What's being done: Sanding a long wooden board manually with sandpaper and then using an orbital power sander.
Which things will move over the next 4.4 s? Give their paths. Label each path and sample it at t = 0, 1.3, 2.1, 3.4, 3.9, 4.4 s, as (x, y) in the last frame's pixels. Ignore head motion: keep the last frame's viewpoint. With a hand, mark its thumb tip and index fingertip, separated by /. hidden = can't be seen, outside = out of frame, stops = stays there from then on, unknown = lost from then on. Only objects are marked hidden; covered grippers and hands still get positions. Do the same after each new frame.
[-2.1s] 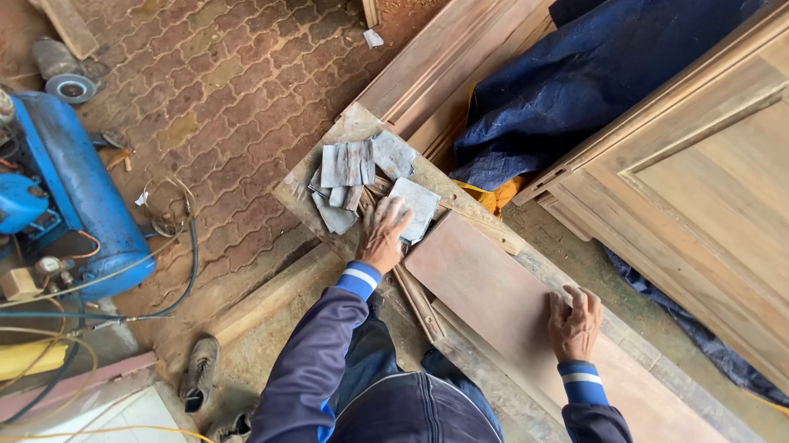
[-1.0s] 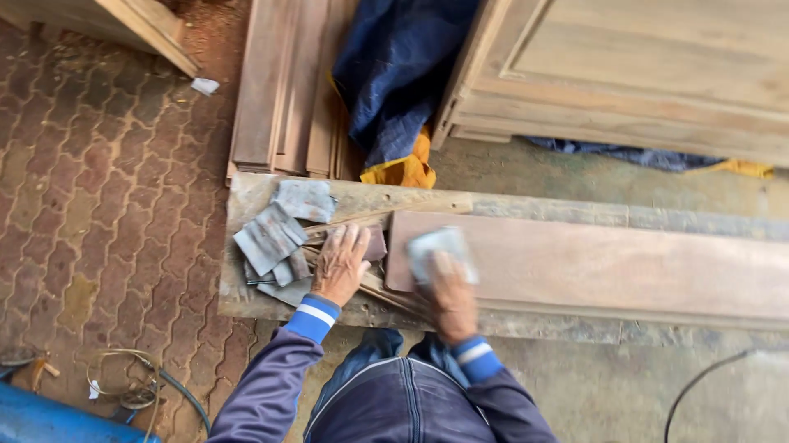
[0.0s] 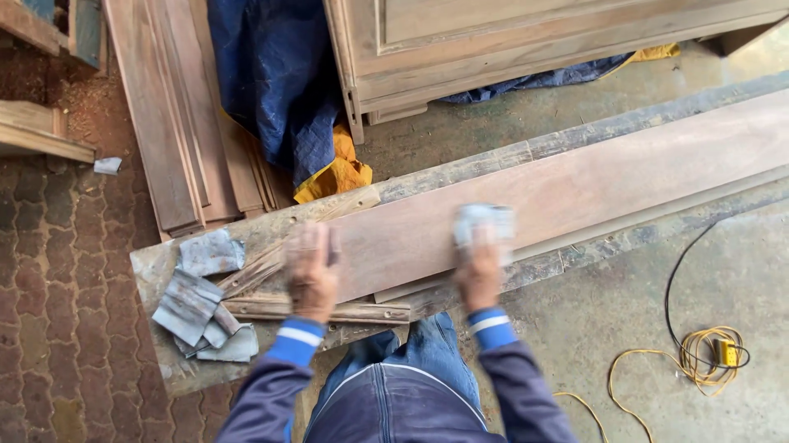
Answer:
light blue folded sandpaper pad: (485, 231) (572, 148) (501, 202) (432, 232) (433, 229) (359, 261)
brown folded sandpaper piece: (320, 247) (374, 256) (493, 236) (540, 173) (557, 161) (563, 165)
left hand: (332, 249)/(327, 233) (378, 275)/(384, 239) (485, 235)/(485, 193) (460, 265)/(453, 222) (458, 260)/(454, 218) (388, 286)/(380, 250)
right hand: (470, 254)/(469, 226) (566, 179)/(561, 152) (521, 235)/(510, 186) (536, 190)/(540, 178) (551, 176)/(557, 163) (560, 177)/(558, 167)

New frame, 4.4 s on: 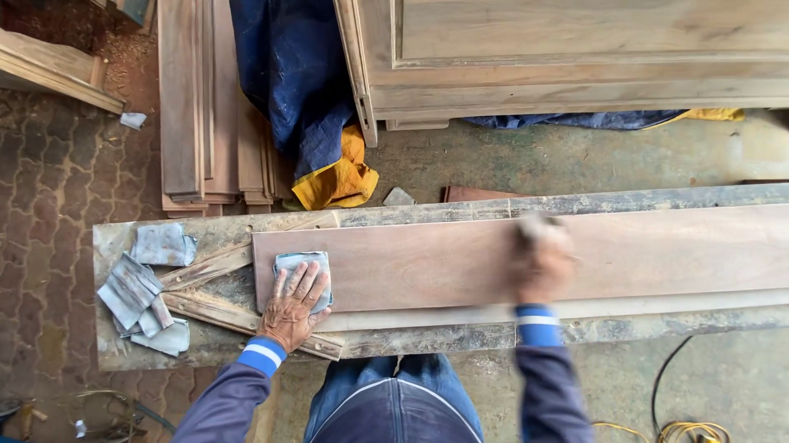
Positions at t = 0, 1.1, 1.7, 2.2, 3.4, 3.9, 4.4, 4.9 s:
light blue folded sandpaper pad: (303, 281) (394, 269) (404, 234) (308, 257) (234, 254) (236, 254) (235, 253) (240, 256)
brown folded sandpaper piece: (536, 230) (590, 252) (635, 258) (538, 243) (359, 231) (342, 236) (320, 240) (299, 236)
left hand: (328, 311)/(326, 274) (425, 302)/(414, 263) (447, 256)/(431, 222) (358, 264)/(339, 238) (286, 263)/(257, 235) stops
right hand: (536, 240)/(537, 228) (590, 269)/(597, 251) (622, 267)/(631, 249) (529, 257)/(533, 234) (385, 242)/(356, 221) (378, 248)/(338, 224) (344, 253)/(314, 232) (311, 246)/(286, 228)

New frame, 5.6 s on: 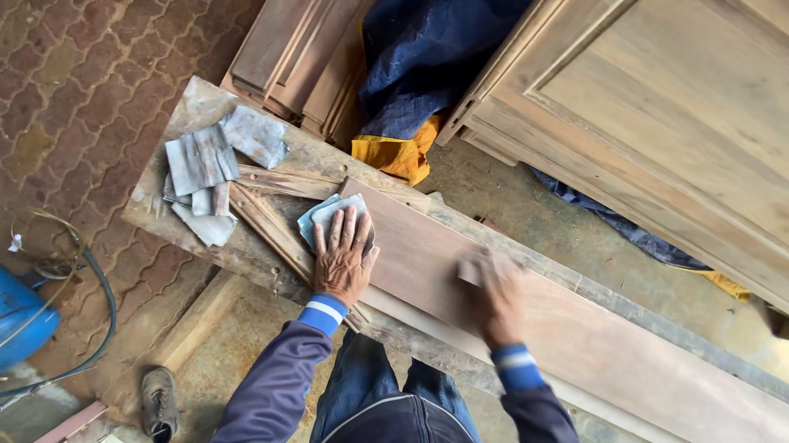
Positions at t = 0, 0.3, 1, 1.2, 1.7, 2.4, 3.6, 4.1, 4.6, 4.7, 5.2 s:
light blue folded sandpaper pad: (335, 223) (493, 277) (557, 308) (440, 250) (431, 263) (437, 266) (513, 284) (519, 287) (523, 281) stops
brown folded sandpaper piece: (481, 269) (629, 357) (623, 361) (626, 369) (597, 327) (662, 367) (690, 364) (709, 428) (651, 388) (701, 405) (682, 399)
left hand: (380, 249)/(369, 213) (500, 302)/(513, 275) (576, 352)/(587, 319) (473, 279)/(469, 247) (466, 281)/(452, 250) (469, 282)/(455, 249) (528, 319)/(542, 289) (517, 328)/(542, 304) (519, 323)/(543, 298) stops
right hand: (486, 284)/(478, 256) (610, 361)/(626, 348) (606, 370)/(626, 354) (609, 379)/(627, 362) (589, 345)/(608, 321) (653, 376)/(670, 363) (669, 359)/(694, 354) (679, 422)/(693, 407) (646, 395)/(657, 387) (687, 394)/(699, 394) (673, 397)/(683, 385)

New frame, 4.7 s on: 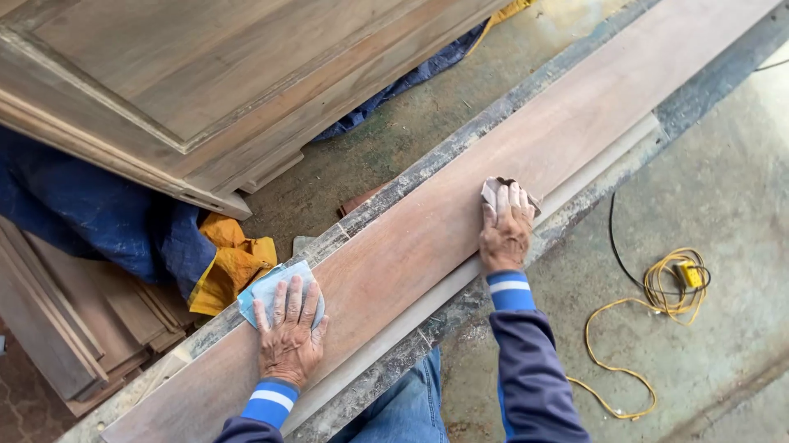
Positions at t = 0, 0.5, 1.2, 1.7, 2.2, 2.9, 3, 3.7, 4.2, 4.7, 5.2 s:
light blue folded sandpaper pad: (281, 297) (278, 297) (284, 299) (497, 191) (414, 245) (416, 238) (417, 236) (476, 238) (316, 345) (213, 419) outside
brown folded sandpaper piece: (504, 197) (482, 216) (517, 194) (601, 100) (497, 229) (534, 189) (534, 183) (527, 217) (408, 308) (352, 355) (184, 436)
left hand: (326, 320)/(313, 284) (323, 319)/(310, 284) (324, 323)/(313, 289) (521, 228)/(528, 187) (441, 275)/(442, 240) (441, 266)/(443, 230) (443, 266)/(445, 229) (505, 258)/(497, 227) (354, 318)/(319, 316) (250, 376)/(209, 387) (167, 421)/(140, 413)
right hand: (486, 205)/(498, 189) (475, 223)/(471, 206) (505, 204)/(509, 206) (588, 115)/(596, 94) (513, 235)/(496, 211) (529, 210)/(516, 189) (535, 204)/(522, 185) (535, 232)/(516, 214) (430, 313)/(401, 317) (374, 358)/(339, 366) outside

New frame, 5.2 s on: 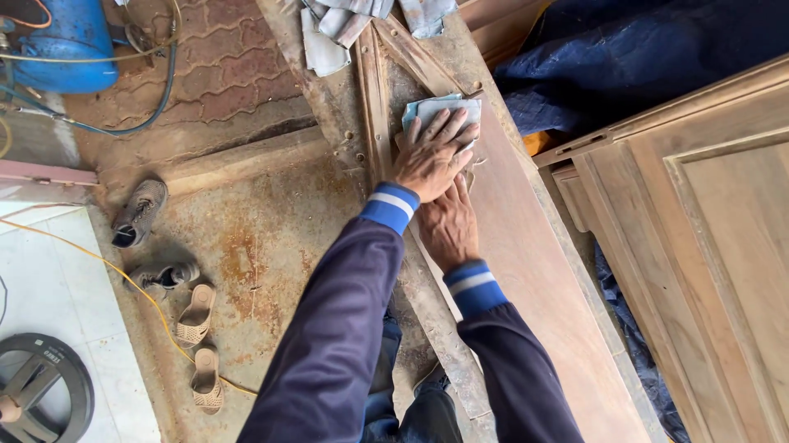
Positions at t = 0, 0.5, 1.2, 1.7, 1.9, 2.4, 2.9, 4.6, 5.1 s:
long pinkish wooden board: (536, 283) (536, 283) (536, 283) (536, 283) (536, 283) (536, 283) (536, 283) (547, 426) (524, 394)
light blue folded sandpaper pad: (441, 122) (427, 118) (415, 117) (427, 102) (432, 100) (433, 111) (399, 59) (409, 89) (409, 89)
brown folded sandpaper piece: (461, 176) (491, 333) (422, 204) (447, 238) (490, 348) (478, 270) (502, 325) outside (594, 434)
left hand: (466, 154)/(475, 128) (456, 138)/(459, 118) (447, 127)/(449, 132) (460, 121)/(450, 130) (460, 128)/(464, 109) (434, 134)/(462, 107) (404, 134)/(434, 88) (408, 146)/(395, 151) (408, 149)/(394, 159)
right hand: (418, 206)/(414, 182) (483, 354)/(486, 321) (402, 240)/(401, 210) (431, 267)/(429, 231) (482, 378)/(482, 350) (468, 289)/(478, 260) (483, 335)/(504, 314) outside (563, 422)/(595, 411)

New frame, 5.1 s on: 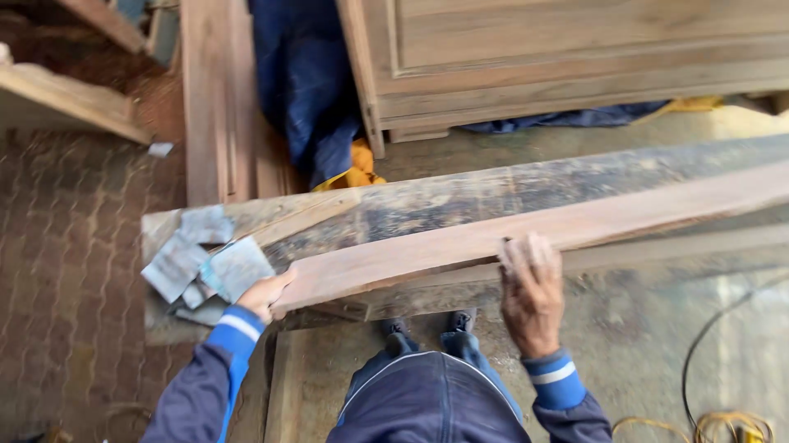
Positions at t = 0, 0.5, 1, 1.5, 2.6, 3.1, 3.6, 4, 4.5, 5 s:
long pinkish wooden board: (542, 230) (514, 235) (485, 239) (549, 217) (555, 229) (519, 239) (552, 230) (638, 216) stops
brown folded sandpaper piece: (518, 252) (429, 269) (370, 265) (413, 271) (560, 264) (553, 265) (547, 248) (495, 250) (541, 255) (512, 218)
left hand: (290, 272)/(295, 284) (298, 269)/(297, 279) (300, 264)/(304, 276) (286, 271)/(287, 279) (290, 255)/(287, 257) (307, 242)/(289, 246) (324, 253)/(297, 241) (422, 243)/(406, 212) (443, 244)/(430, 210) (444, 245)/(430, 210)
right hand: (505, 269)/(501, 245) (412, 292)/(407, 262) (365, 292)/(344, 265) (414, 295)/(405, 266) (556, 280)/(557, 261) (549, 279)/(552, 262) (536, 253)/(546, 239) (496, 264)/(492, 238) (539, 265)/(537, 248) (515, 231)/(513, 207)

